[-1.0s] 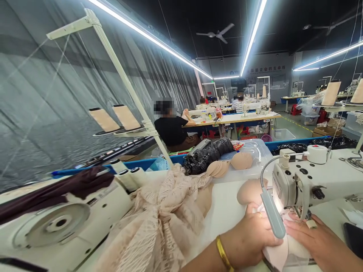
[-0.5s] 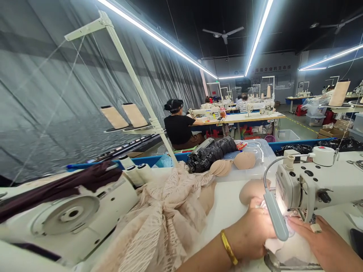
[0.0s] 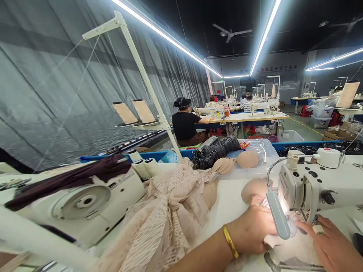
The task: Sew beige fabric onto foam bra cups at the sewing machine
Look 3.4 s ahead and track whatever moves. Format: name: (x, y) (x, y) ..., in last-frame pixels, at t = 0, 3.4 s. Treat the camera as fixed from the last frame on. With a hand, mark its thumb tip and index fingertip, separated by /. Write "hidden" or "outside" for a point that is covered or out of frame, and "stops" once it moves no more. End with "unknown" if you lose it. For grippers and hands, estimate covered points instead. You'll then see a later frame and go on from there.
beige fabric-covered foam bra cup: (294, 246) (266, 206)
left hand: (273, 237)/(274, 238) (239, 256)/(239, 259)
right hand: (315, 236)/(294, 224) outside/(257, 247)

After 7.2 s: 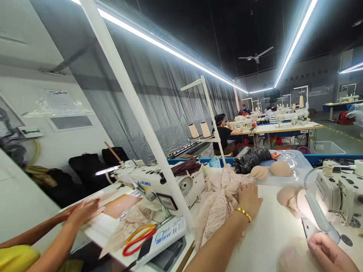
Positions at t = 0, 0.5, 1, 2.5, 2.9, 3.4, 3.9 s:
sheer beige fabric cup piece: (295, 257) (295, 257) (295, 257) (306, 241) (309, 243) (316, 248) (320, 250)
left hand: (264, 199)/(259, 190) (263, 201)/(260, 196) (252, 190)/(258, 187) (307, 237)/(298, 230) (313, 251)/(305, 253) (314, 250)/(309, 251) (316, 250)/(312, 253)

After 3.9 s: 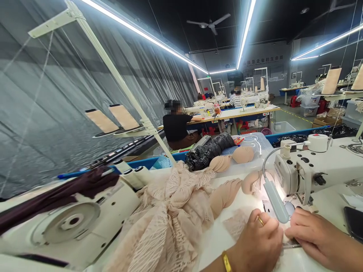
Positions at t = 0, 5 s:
sheer beige fabric cup piece: (282, 234) (294, 255)
left hand: (278, 238)/(275, 243) outside

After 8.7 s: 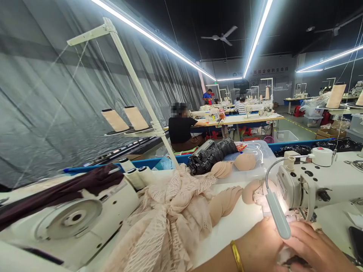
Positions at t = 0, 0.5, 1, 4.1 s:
beige fabric-covered foam bra cup: (262, 193) (262, 193) (262, 193) (250, 160)
sheer beige fabric cup piece: (285, 251) (290, 248) (294, 245) (255, 193)
right hand: (299, 250)/(285, 238) (309, 238)/(288, 233) (310, 237)/(287, 223) (302, 237)/(292, 239)

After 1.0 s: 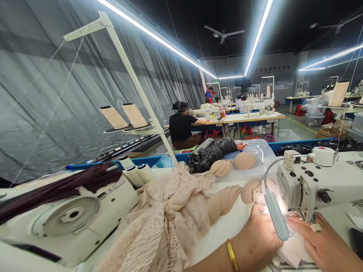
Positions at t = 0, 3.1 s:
beige fabric-covered foam bra cup: (261, 193) (250, 159)
sheer beige fabric cup piece: (292, 246) (253, 193)
left hand: (276, 236)/(275, 244) (245, 159)/(243, 163)
right hand: (309, 238)/(286, 223) (300, 238)/(291, 239)

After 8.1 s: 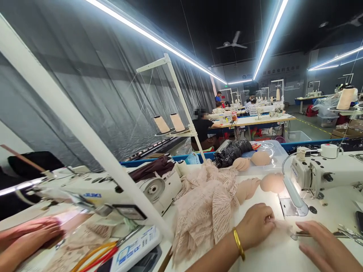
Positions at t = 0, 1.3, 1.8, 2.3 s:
sheer beige fabric piece: (282, 226) (276, 229) (288, 232) (279, 210)
left hand: (278, 228)/(274, 227) (261, 210)/(260, 212) (298, 268)/(296, 215) (269, 209)/(264, 211)
right hand: (301, 245)/(295, 229) (305, 214)/(299, 229) (293, 239)/(299, 247) (301, 215)/(285, 207)

